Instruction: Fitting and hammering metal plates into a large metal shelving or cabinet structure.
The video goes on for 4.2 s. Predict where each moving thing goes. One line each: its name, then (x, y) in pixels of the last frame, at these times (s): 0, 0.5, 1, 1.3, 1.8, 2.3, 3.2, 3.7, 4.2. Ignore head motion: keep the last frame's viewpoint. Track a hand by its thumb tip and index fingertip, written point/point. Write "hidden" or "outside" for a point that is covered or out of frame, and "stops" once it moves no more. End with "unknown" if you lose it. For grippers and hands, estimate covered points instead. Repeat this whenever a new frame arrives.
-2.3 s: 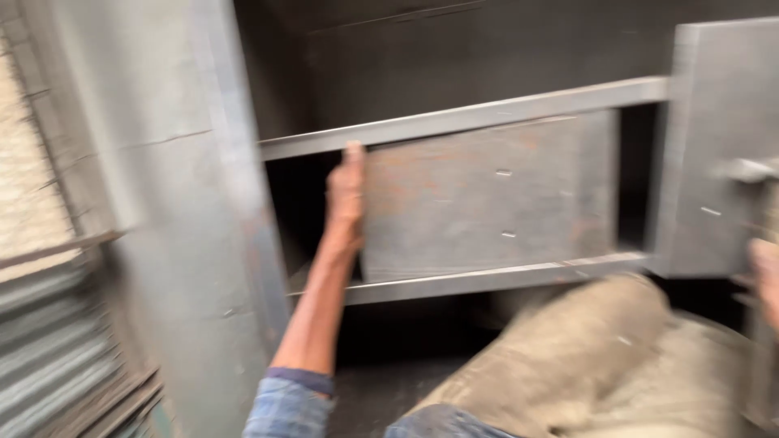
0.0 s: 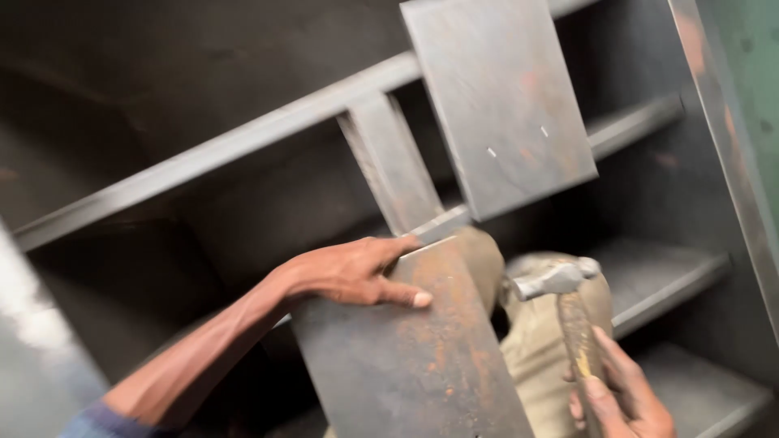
rusty steel plate with two holes: (408, 365) (443, 356) (440, 354) (444, 357) (446, 358) (447, 366) (446, 364) (434, 363) (464, 254)
wooden-handled ball-peen hammer: hidden (578, 352) (564, 337) (573, 319) (569, 308) (584, 296) (556, 326) (548, 351) (672, 361)
left hand: (425, 303)/(416, 260) (457, 306)/(431, 278) (452, 308)/(426, 285) (452, 308)/(430, 284) (453, 311)/(429, 289) (458, 316)/(431, 291) (455, 305)/(439, 276) (444, 297)/(423, 271) (407, 367)/(399, 308)

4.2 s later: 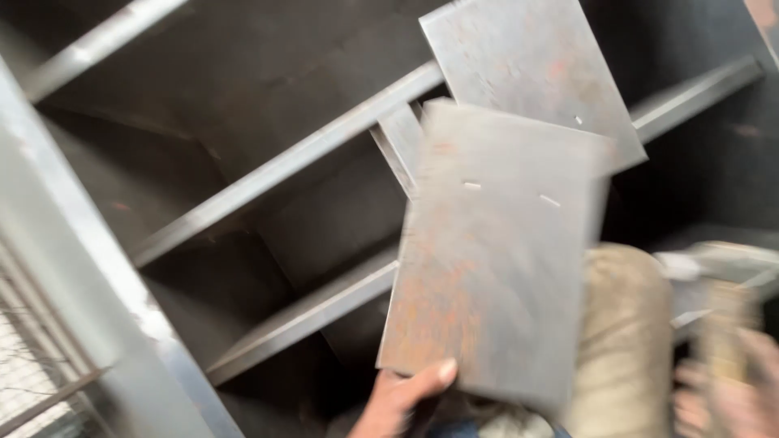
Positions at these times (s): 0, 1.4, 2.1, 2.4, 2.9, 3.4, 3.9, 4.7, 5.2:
rusty steel plate with two holes: (493, 249) (437, 236) (445, 238) (439, 234) (440, 231) (401, 375) (324, 256) (331, 244) (336, 241)
wooden-handled ball-peen hammer: (728, 353) (639, 389) (643, 425) (666, 429) (673, 354) (597, 264) stops
left hand: (439, 359)/(434, 305) (432, 310)/(409, 299) (435, 304)/(413, 290) (436, 303)/(417, 288) (421, 308)/(405, 289) (244, 366)/(310, 338) (229, 268)/(265, 262) (292, 335)/(269, 290) (296, 340)/(263, 297)
right hand: (617, 368)/(623, 320) (652, 404)/(651, 360) (672, 429)/(671, 386) outside/(677, 397) (665, 349)/(671, 299) (523, 274)/(513, 237) (406, 208)/(406, 189) (421, 201)/(444, 159) (415, 197)/(425, 153)

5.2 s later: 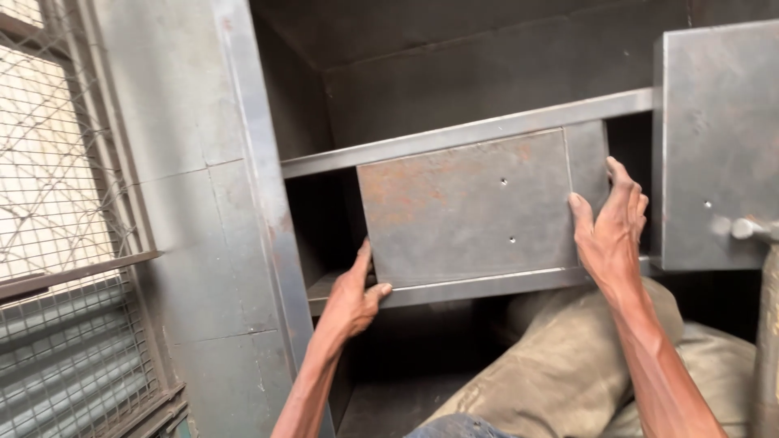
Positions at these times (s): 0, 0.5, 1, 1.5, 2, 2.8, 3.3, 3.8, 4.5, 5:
rusty steel plate with two holes: (469, 209) (460, 209) (464, 213) (469, 212) (466, 206) (431, 199) (452, 207) (434, 215) (436, 211) (434, 204)
gray steel plate with two holes: (728, 146) (728, 146) (728, 146) (728, 146) (728, 146) (728, 146) (752, 168) (669, 180) (674, 174) (673, 167)
wooden-handled ball-peen hammer: (769, 310) (769, 310) (769, 310) (769, 310) (769, 310) (459, 220) (442, 230) stops
left hand: (387, 286)/(366, 234) (383, 288)/(365, 240) (385, 287)/(368, 238) (388, 286)/(370, 232) (387, 281)/(371, 231) (375, 274)/(362, 227) (378, 278)/(364, 231) (366, 282)/(356, 235) stops
right hand: (570, 198)/(605, 160) (590, 212)/(555, 164) (582, 202)/(561, 160) (572, 196)/(560, 161) (725, 307)/outside (458, 229)/(486, 195) (745, 54)/(776, 13) outside outside (766, 169)/outside

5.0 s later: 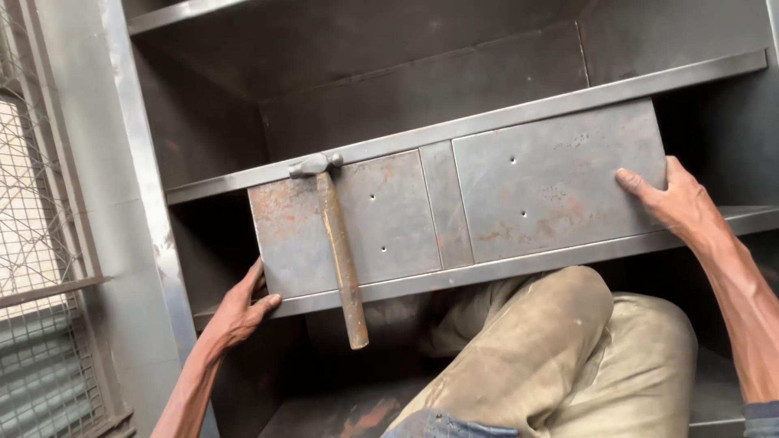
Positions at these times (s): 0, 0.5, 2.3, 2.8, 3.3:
gray steel plate with two holes: (562, 180) (566, 183) (533, 205) (539, 201) (559, 201)
right hand: (618, 178)/(648, 170) (625, 170)/(660, 174) (649, 91)/(618, 117) (640, 94)/(614, 117) (642, 94)/(617, 118)

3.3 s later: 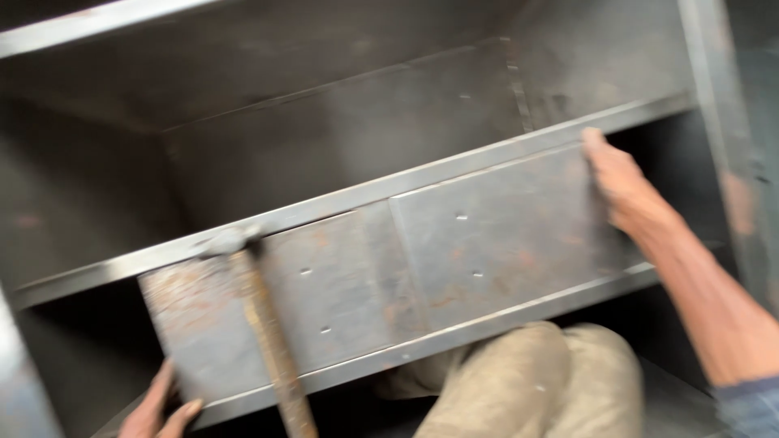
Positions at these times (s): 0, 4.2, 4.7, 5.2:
rusty steel plate with two holes: hidden hidden (268, 289) (238, 293)
right hand: (586, 130)/(560, 149) (588, 136)/(567, 148) (587, 137)/(569, 148) (606, 281)/(590, 242)

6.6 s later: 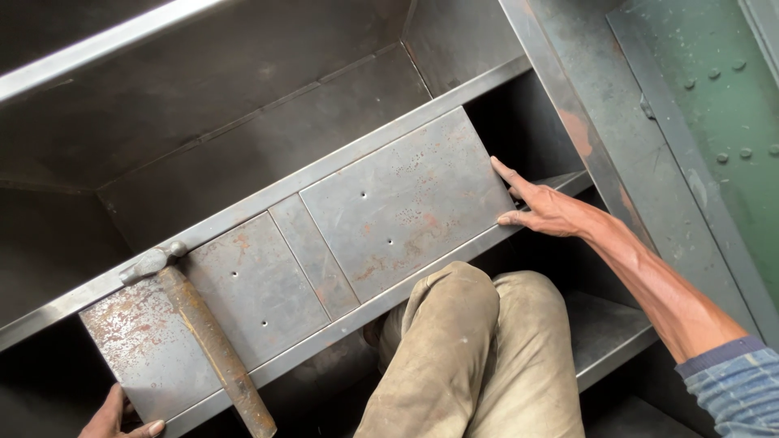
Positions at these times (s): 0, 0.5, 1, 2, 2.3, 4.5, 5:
rusty steel plate with two holes: (207, 319) (201, 316) (200, 314) (208, 310) (209, 309) (233, 284) (231, 289)
gray steel plate with two holes: (407, 203) (403, 201) (405, 200) (408, 205) (408, 200) (422, 183) (422, 183)
left hand: (167, 414)/(141, 370) (161, 413)/(136, 369) (160, 413)/(135, 370) (161, 403)/(141, 358) (164, 404)/(141, 359) (181, 392)/(163, 345) (177, 398)/(160, 350)
right hand: (499, 221)/(497, 156) (513, 212)/(495, 156) (518, 211)/(497, 156) (511, 215)/(490, 177) (466, 110)/(468, 120) unknown

